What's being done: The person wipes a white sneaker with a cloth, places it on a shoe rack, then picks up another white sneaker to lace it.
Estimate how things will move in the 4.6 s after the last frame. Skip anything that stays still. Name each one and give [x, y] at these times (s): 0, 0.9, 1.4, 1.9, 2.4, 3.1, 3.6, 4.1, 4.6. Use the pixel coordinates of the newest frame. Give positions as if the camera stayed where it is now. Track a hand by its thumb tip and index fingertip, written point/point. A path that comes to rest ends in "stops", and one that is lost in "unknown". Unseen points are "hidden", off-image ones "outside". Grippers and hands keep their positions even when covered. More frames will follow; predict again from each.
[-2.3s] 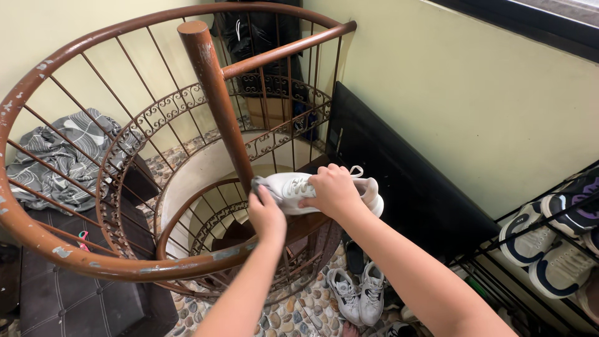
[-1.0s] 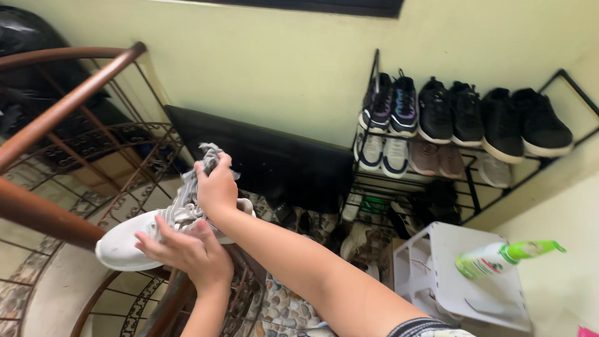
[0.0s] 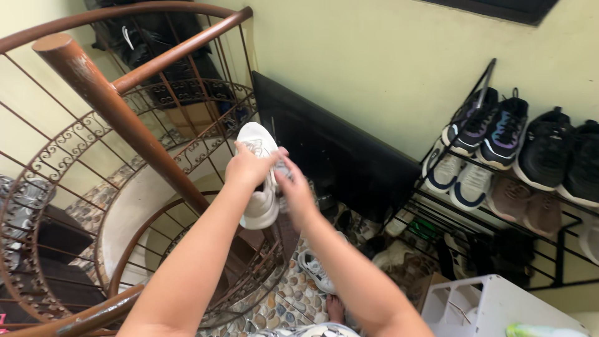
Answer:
gray patterned cloth: [285, 176] [293, 166] [272, 136] [286, 174] [279, 150] [291, 160] [283, 168] [253, 122] [293, 137]
left hand: [276, 159]/[233, 143] [259, 168]/[239, 143] [263, 168]/[242, 142] [263, 166]/[251, 143] [265, 166]/[249, 137] [264, 164]/[244, 138] [258, 167]/[240, 140] [257, 167]/[240, 143] [264, 174]/[246, 143]
right hand: [280, 173]/[285, 157] [279, 189]/[276, 173] [271, 136]/[268, 125] [274, 187]/[274, 169] [281, 153]/[278, 137] [274, 164]/[276, 150] [279, 181]/[282, 171] [263, 117]/[261, 118] [296, 126]/[290, 123]

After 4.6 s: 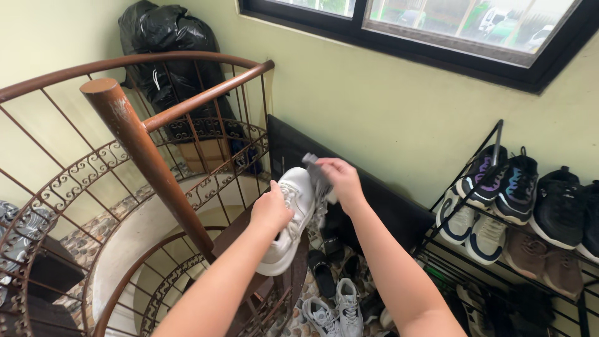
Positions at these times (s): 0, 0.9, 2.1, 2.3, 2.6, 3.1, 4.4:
white knit sneaker: [288, 220] [281, 206] [329, 167] [378, 172] [439, 186] [508, 219] [568, 300]
gray patterned cloth: [318, 178] [309, 240] [355, 256] [379, 260] [411, 269] [497, 293] [523, 317]
left hand: [289, 212]/[272, 181] [298, 214]/[278, 188] [334, 172]/[309, 147] [379, 181]/[352, 152] [437, 201]/[404, 155] [519, 197]/[489, 200] [508, 255]/[501, 249]
right hand: [322, 168]/[316, 165] [305, 249]/[308, 230] [380, 220]/[355, 222] [398, 220]/[372, 225] [434, 244]/[417, 239] [551, 280]/[522, 271] [569, 333]/outside

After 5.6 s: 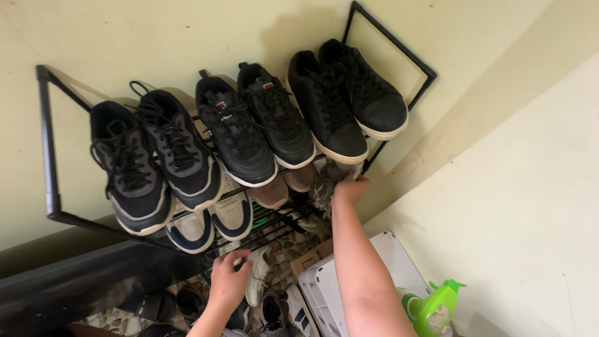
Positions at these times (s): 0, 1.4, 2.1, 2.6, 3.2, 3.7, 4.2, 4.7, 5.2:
white knit sneaker: [344, 167] [336, 164] [338, 169] [339, 172] [317, 196] [267, 241] [247, 235] [248, 237] [314, 212]
gray patterned cloth: [325, 187] [351, 194] [322, 219] [289, 230] [305, 250] [261, 302] [234, 296] [241, 293] [319, 268]
brown suede shoe: [300, 177] [300, 177] [300, 177] [300, 177] [300, 177] [300, 177] [310, 164] [306, 168] [306, 170]
left hand: [250, 260]/[246, 252] [338, 182]/[350, 162] [305, 235]/[297, 224] [291, 238]/[285, 224] [306, 225]/[296, 235] [266, 277]/[262, 284] [242, 267]/[240, 276] [245, 267]/[245, 279] [319, 244]/[315, 248]
right hand: [353, 173]/[359, 177] [356, 162]/[358, 170] [334, 206]/[340, 207] [346, 172]/[354, 184] [336, 226]/[333, 230] [331, 213]/[327, 221] [321, 168]/[315, 171] [319, 172]/[315, 185] [339, 255]/[333, 261]

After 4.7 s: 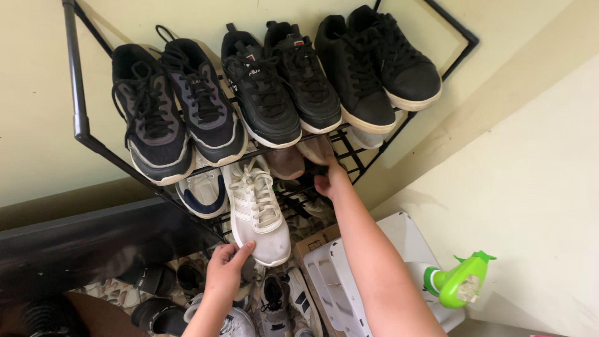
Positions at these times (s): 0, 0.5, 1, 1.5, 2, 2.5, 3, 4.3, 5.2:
white knit sneaker: [256, 210] [327, 188] [359, 218] [360, 161] [359, 149] [342, 150] stops
gray patterned cloth: [245, 267] [325, 249] [350, 287] [311, 211] [287, 211] [296, 220] [275, 226] [156, 315] [301, 319]
left hand: [251, 241]/[249, 254] [327, 225]/[321, 230] [358, 266]/[347, 269] [326, 207]/[320, 207] [301, 204]/[295, 208] [304, 203]/[299, 208] [289, 214]/[283, 219] [134, 317]/[149, 298] outside/[238, 260]
right hand: [329, 155]/[324, 170] [347, 236]/[339, 243] [380, 268]/[372, 270] [369, 186]/[365, 187] [371, 169]/[373, 169] [352, 154]/[345, 159] [366, 155]/[363, 167] [283, 274]/[283, 267] [314, 256]/[301, 233]

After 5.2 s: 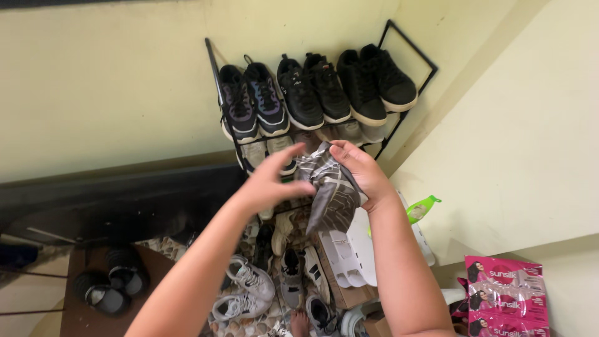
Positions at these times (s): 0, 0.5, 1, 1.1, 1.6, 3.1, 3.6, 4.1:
gray patterned cloth: [329, 187] [338, 172] [365, 178] [362, 175] [340, 177] [338, 206] [364, 222] [363, 236]
green and white spray bottle: [412, 213] [412, 213] [398, 214] [389, 225] [377, 243] [404, 221] [416, 222] [416, 222]
left hand: [307, 186]/[300, 151] [340, 164]/[335, 161] [365, 178]/[353, 150] [359, 177]/[351, 149] [335, 179]/[333, 158] [341, 199]/[334, 187] [365, 219]/[350, 216] [333, 269]/[319, 248]
right hand: [340, 145]/[332, 144] [416, 189]/[443, 179] [390, 204]/[408, 190] [380, 216]/[388, 196] [363, 228]/[359, 207] [391, 215]/[426, 207] [397, 261]/[427, 255] [349, 275]/[354, 271]

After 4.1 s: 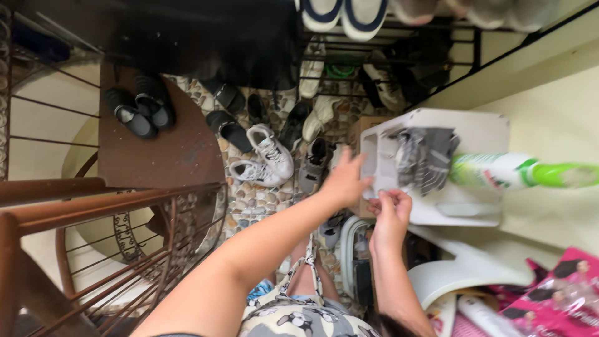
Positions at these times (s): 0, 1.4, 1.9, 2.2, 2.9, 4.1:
gray patterned cloth: [426, 159] [426, 159] [426, 159] [426, 159] [426, 159] [340, 93]
white high-top sneaker with dark logo: [255, 172] [255, 172] [263, 174] [258, 174] [211, 215] outside
left hand: [368, 181]/[360, 153] [270, 183]/[274, 170] [249, 182]/[245, 165] [254, 194]/[243, 177] [214, 200]/[204, 203] outside
right hand: [385, 195]/[392, 192] [321, 175]/[326, 155] [287, 174]/[299, 153] [284, 177]/[304, 155] [297, 180]/[296, 169] [343, 119]/[361, 109]

